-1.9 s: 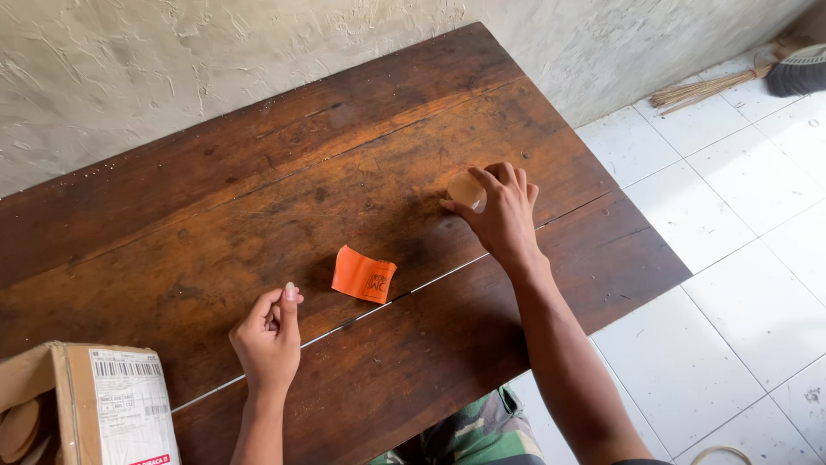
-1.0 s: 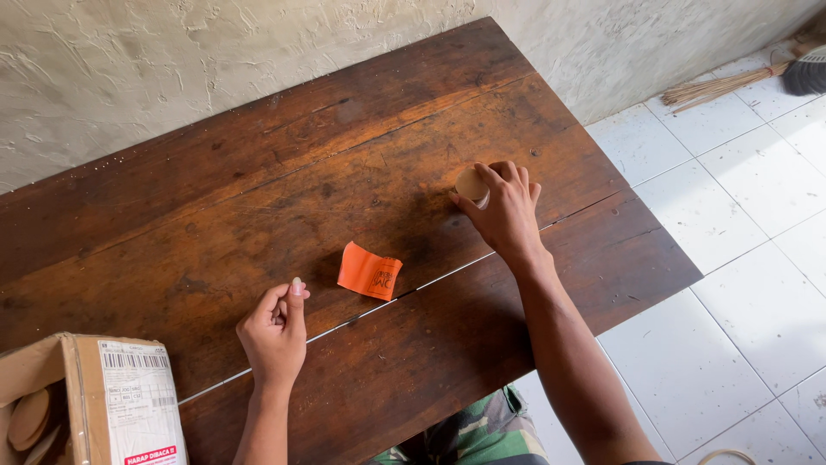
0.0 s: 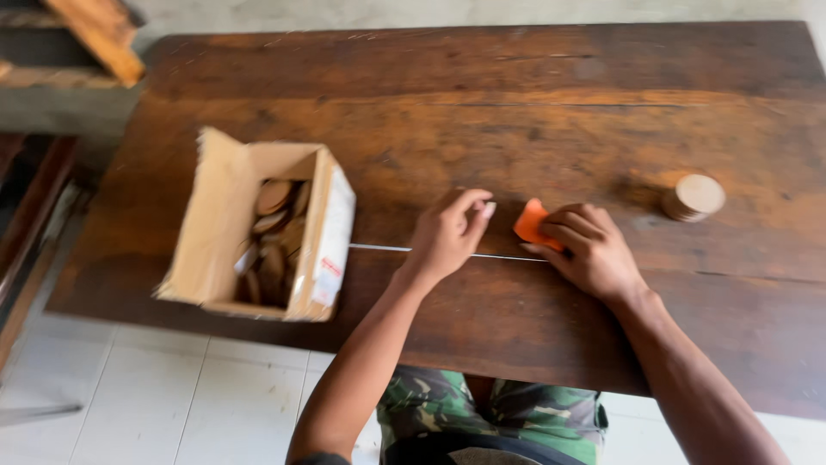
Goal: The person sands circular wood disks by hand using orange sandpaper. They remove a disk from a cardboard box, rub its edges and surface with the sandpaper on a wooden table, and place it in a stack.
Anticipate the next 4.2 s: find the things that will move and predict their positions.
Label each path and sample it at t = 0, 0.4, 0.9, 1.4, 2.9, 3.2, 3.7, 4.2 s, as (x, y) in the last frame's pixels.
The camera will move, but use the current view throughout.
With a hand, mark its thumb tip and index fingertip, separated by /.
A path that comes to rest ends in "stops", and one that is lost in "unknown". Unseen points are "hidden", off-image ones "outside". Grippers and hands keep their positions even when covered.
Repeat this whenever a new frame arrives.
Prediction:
orange sandpaper: (538, 226) (535, 231) (542, 232) (547, 232) (566, 221) (570, 204) (566, 203) (563, 203)
round wood disk: hidden hidden hidden hidden (518, 220) (526, 202) (527, 209) (522, 205)
left hand: (488, 210)/(491, 197) (377, 288)/(391, 261) (218, 272)/(265, 271) (258, 256)/(265, 249) (510, 230)/(521, 197) (516, 208)/(515, 197) stops
right hand: (531, 249)/(541, 233) (519, 251)/(543, 238) (526, 237)/(536, 235) (530, 234)/(539, 233) (555, 224)/(556, 217) (565, 220)/(565, 209) (561, 216)/(560, 203) (564, 217)/(559, 202)

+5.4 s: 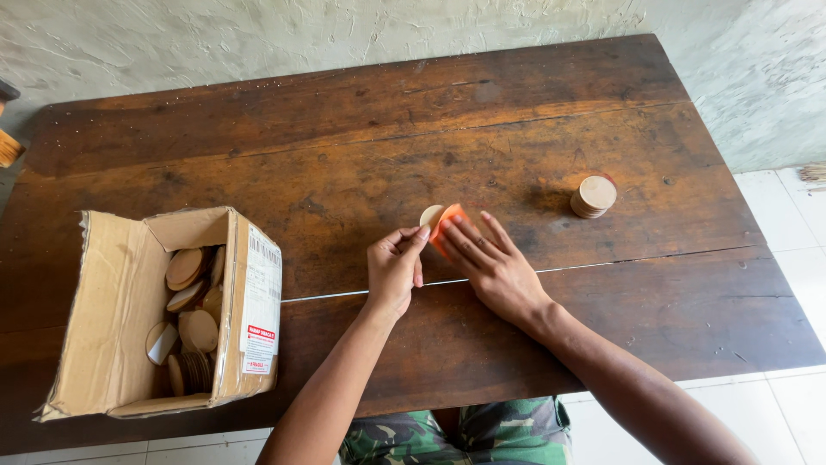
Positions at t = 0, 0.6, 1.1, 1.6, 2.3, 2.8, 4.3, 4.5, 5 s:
orange sandpaper: (449, 225) (451, 222) (455, 218) (440, 231) (441, 232) (464, 215) (458, 224) stops
right hand: (455, 256)/(438, 238) (467, 255)/(439, 233) (472, 251)/(444, 230) (456, 266)/(428, 249) (457, 268)/(430, 249) (480, 251)/(449, 224) (462, 269)/(433, 249) (470, 258)/(442, 235) (465, 267)/(441, 240)

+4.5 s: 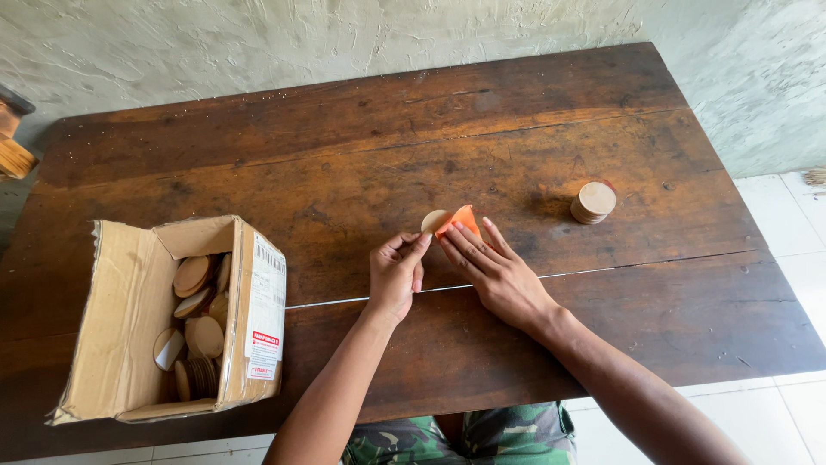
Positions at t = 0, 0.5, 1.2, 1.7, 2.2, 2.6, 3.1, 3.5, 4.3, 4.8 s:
orange sandpaper: (460, 223) (455, 227) (459, 230) (462, 225) (450, 241) (457, 232) (449, 240) (446, 249) (456, 235) (445, 250)
right hand: (469, 263)/(441, 241) (465, 272)/(441, 246) (460, 268)/(440, 251) (463, 262)/(446, 246) (455, 275)/(439, 264) (459, 266)/(445, 252) (453, 275)/(439, 265) (453, 276)/(439, 268) (462, 267)/(446, 255) (453, 280)/(438, 272)

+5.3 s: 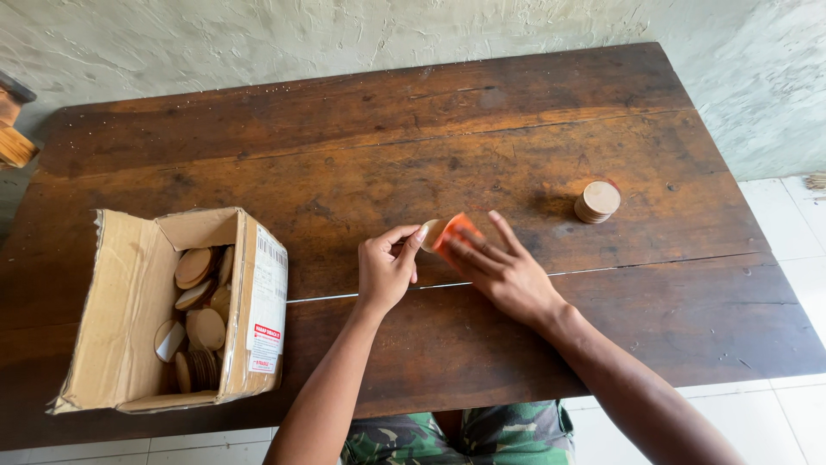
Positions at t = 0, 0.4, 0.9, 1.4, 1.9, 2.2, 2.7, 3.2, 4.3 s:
orange sandpaper: (456, 235) (464, 224) (446, 254) (460, 231) (441, 263) (441, 261) (449, 244) (442, 256) (455, 240)
round wood disk: (432, 235) (435, 236) (438, 237) (434, 239) (433, 244) (430, 248) (430, 260) (426, 253) (433, 258)
left hand: (421, 233)/(428, 231) (423, 233)/(430, 230) (424, 234)/(431, 232) (424, 232)/(431, 231) (423, 233)/(434, 237) (427, 236)/(436, 244) (425, 244)/(432, 256) stops
right hand: (461, 268)/(448, 257) (467, 261)/(454, 247) (453, 283)/(439, 276) (464, 266)/(449, 252) (449, 292)/(434, 284) (450, 291)/(436, 284) (458, 276)/(442, 266) (452, 287)/(438, 280) (458, 276)/(446, 267)

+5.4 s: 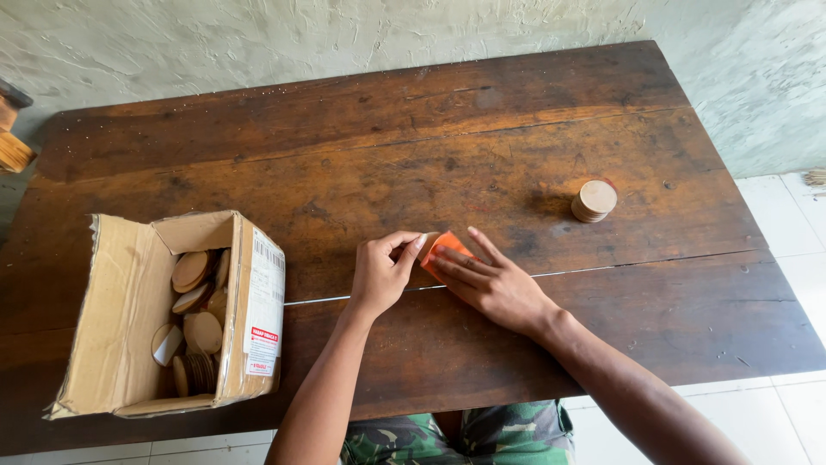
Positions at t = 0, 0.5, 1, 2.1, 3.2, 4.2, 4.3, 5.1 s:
orange sandpaper: (444, 253) (457, 235) (444, 253) (451, 236) (463, 228) (458, 231) (450, 243) (442, 253)
round wood disk: (430, 245) (430, 242) (434, 237) (435, 229) (437, 228) (434, 231) (435, 235) (428, 248)
right hand: (449, 282)/(437, 274) (459, 269)/(446, 256) (449, 281)/(438, 274) (453, 272)/(442, 262) (463, 260)/(451, 248) (459, 264)/(448, 253) (452, 277)/(442, 270) (453, 282)/(437, 276)

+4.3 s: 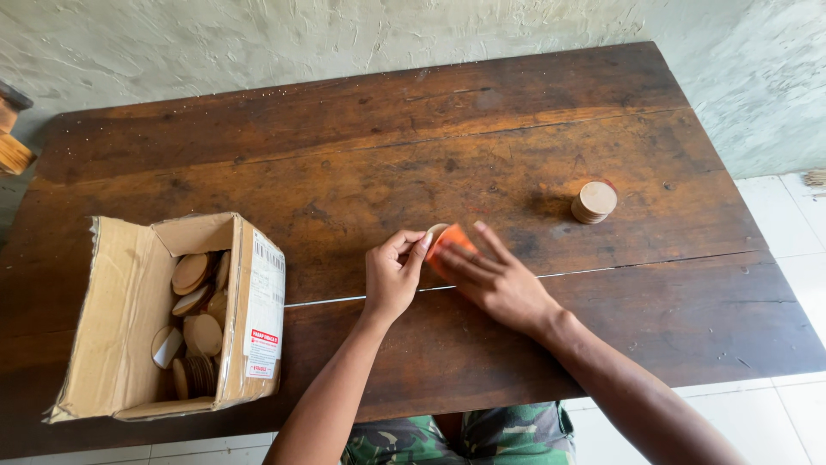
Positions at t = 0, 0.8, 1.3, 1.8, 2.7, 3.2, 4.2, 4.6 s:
orange sandpaper: (449, 244) (442, 254) (449, 245) (448, 245) (448, 249) (443, 256) (452, 264) (466, 273)
round wood disk: (435, 236) (428, 249) (429, 253) (428, 255) (428, 241) (427, 240) (415, 230) (456, 251)
left hand: (427, 238)/(432, 239) (425, 242)/(435, 241) (423, 244)/(437, 246) (425, 243)/(437, 249) (417, 235)/(427, 234) (413, 234)/(423, 234) (399, 225)/(404, 220) (444, 247)/(451, 241)
right hand: (451, 279)/(442, 271) (452, 284)/(436, 278) (455, 278)/(443, 272) (455, 278)/(444, 271) (455, 279)/(442, 272) (451, 284)/(439, 276) (442, 307)/(443, 275) (450, 279)/(459, 238)

